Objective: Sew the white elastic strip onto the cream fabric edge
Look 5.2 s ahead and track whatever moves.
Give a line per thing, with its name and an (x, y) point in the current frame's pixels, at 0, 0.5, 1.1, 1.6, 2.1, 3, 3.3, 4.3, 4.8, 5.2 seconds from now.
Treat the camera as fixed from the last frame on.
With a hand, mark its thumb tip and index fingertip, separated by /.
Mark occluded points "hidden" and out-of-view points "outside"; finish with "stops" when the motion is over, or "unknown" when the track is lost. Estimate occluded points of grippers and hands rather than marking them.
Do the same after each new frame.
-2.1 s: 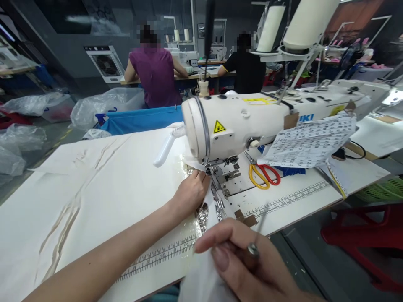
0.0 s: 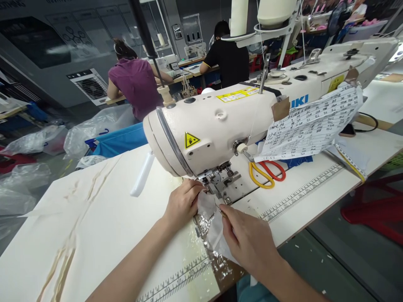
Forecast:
white fabric piece with elastic edge: (215, 225) (222, 231) (226, 244) (218, 230) (217, 227) (230, 252) (234, 252) (239, 253) (237, 259) (228, 254)
wooden-handled awl: (224, 215) (233, 222) (233, 225) (224, 211) (220, 208) (251, 270) hidden hidden hidden (250, 250)
left hand: (201, 192)/(206, 189) (201, 191)/(206, 189) (201, 192)/(206, 191) (201, 191)/(204, 189) (204, 191)/(205, 189) (200, 198)/(210, 195) (201, 203)/(211, 193) (197, 207)/(209, 192) (198, 199)/(209, 190) (199, 199)/(212, 193)
right hand: (228, 216)/(220, 206) (233, 223)/(224, 215) (235, 230)/(226, 230) (227, 213)/(221, 206) (226, 210)/(220, 204) (245, 260)/(238, 256) unknown

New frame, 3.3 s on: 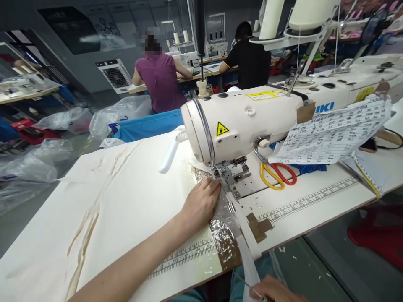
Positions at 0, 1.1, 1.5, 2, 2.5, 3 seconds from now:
white fabric piece with elastic edge: (238, 239) (242, 242) (240, 246) (234, 239) (230, 229) (224, 226)
wooden-handled awl: hidden hidden hidden (255, 238) (247, 219) (235, 210)

